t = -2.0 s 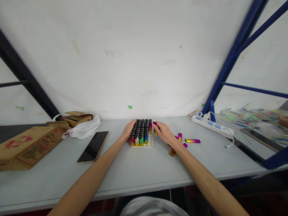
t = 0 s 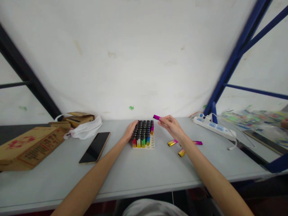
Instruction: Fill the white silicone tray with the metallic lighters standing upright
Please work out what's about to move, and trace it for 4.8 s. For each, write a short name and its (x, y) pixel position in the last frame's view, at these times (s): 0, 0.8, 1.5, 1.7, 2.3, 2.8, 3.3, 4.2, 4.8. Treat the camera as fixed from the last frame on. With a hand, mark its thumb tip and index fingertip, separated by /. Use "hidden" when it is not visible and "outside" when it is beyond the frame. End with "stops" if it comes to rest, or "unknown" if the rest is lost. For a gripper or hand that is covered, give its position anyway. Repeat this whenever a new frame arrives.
purple-gold metallic lighter: (159, 119) (161, 128) (161, 130) (160, 130) (159, 128) (154, 132) stops
purple-gold metallic lighter: (172, 143) (172, 143) (172, 143) (172, 143) (172, 143) (172, 143) (172, 143) (167, 126) (163, 128)
right hand: (162, 119)/(164, 120) (156, 126)/(158, 131) (156, 127)/(160, 134) (155, 127)/(159, 135) (156, 127)/(157, 132) (153, 131)/(155, 135) (154, 133)/(155, 134) (167, 124)/(166, 125) (157, 125)/(160, 132)

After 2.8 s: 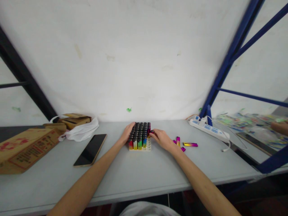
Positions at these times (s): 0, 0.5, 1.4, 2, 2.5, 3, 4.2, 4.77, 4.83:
purple-gold metallic lighter: (174, 142) (174, 142) (162, 128) (159, 130) (158, 132) (159, 132) (150, 134) stops
purple-gold metallic lighter: (178, 142) (178, 142) (178, 142) (178, 142) (178, 142) (178, 142) (178, 142) (169, 139) (167, 135)
right hand: (150, 133)/(152, 137) (151, 135)/(152, 136) (164, 126)/(163, 127) (154, 127)/(157, 134) (154, 131)/(158, 136) (154, 130)/(159, 136) (148, 136)/(151, 139) (169, 139)/(169, 135) (166, 137)/(165, 134)

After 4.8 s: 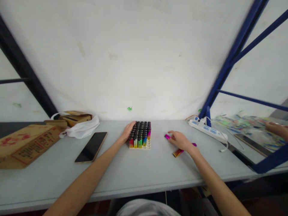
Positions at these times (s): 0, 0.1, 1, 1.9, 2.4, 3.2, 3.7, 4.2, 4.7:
purple-gold metallic lighter: (169, 138) (167, 135) hidden (159, 132) (160, 131) (152, 135) (150, 137) stops
purple-gold metallic lighter: (178, 152) (178, 152) (178, 152) (178, 152) (178, 152) (178, 152) (178, 152) (178, 150) (162, 125)

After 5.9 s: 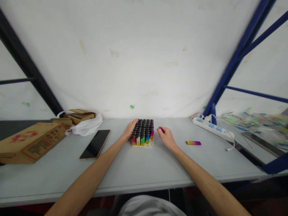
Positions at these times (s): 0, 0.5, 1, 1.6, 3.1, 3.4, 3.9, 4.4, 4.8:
purple-gold metallic lighter: (162, 130) (162, 130) (159, 128) (153, 136) stops
purple-gold metallic lighter: (194, 143) (194, 143) (194, 143) (194, 143) (162, 127) (164, 130) (163, 132) (162, 132) (160, 130)
right hand: (157, 129)/(160, 135) (157, 129)/(161, 135) (158, 127)/(158, 132) (151, 138)/(153, 139) (163, 121)/(160, 124) (159, 127)/(163, 135) (158, 130)/(162, 138) (158, 131)/(162, 138) (158, 129)/(157, 134)

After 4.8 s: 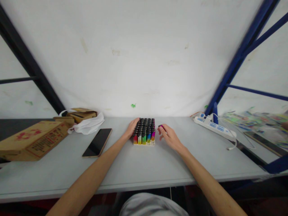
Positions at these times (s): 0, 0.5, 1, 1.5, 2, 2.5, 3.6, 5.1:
purple-gold metallic lighter: (162, 129) (156, 137) (153, 138) (153, 138) (153, 138) (153, 139) (139, 133) (139, 133)
white silicone tray filled with lighters: (144, 138) (144, 138) (144, 138) (144, 138) (144, 138) (144, 136) (130, 132) (130, 132)
white silicone tray: (146, 125) (146, 125) (146, 125) (146, 125) (145, 126) (169, 134) (165, 133) (164, 130)
bunch of multicolored metallic lighters: (146, 122) (146, 122) (146, 122) (146, 122) (145, 123) (170, 129) (170, 129) (171, 134)
left hand: (140, 118)/(142, 122) (140, 118)/(142, 123) (136, 116)/(142, 120) (135, 115)/(141, 115) (141, 137)/(132, 123) (144, 143)/(140, 122) (174, 142)/(162, 120) (172, 137)/(163, 118)
right hand: (160, 128)/(159, 132) (156, 136)/(157, 140) (160, 126)/(158, 127) (151, 116)/(148, 115) (137, 119)/(139, 120) (160, 120)/(162, 120) (163, 119)/(164, 126) (164, 121)/(164, 124)

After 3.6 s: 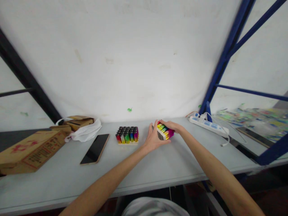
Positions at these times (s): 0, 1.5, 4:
bunch of multicolored metallic lighters: (166, 131) (168, 135) (171, 135)
right hand: (159, 121)/(160, 128) (160, 123)/(161, 126) (166, 127)/(165, 130)

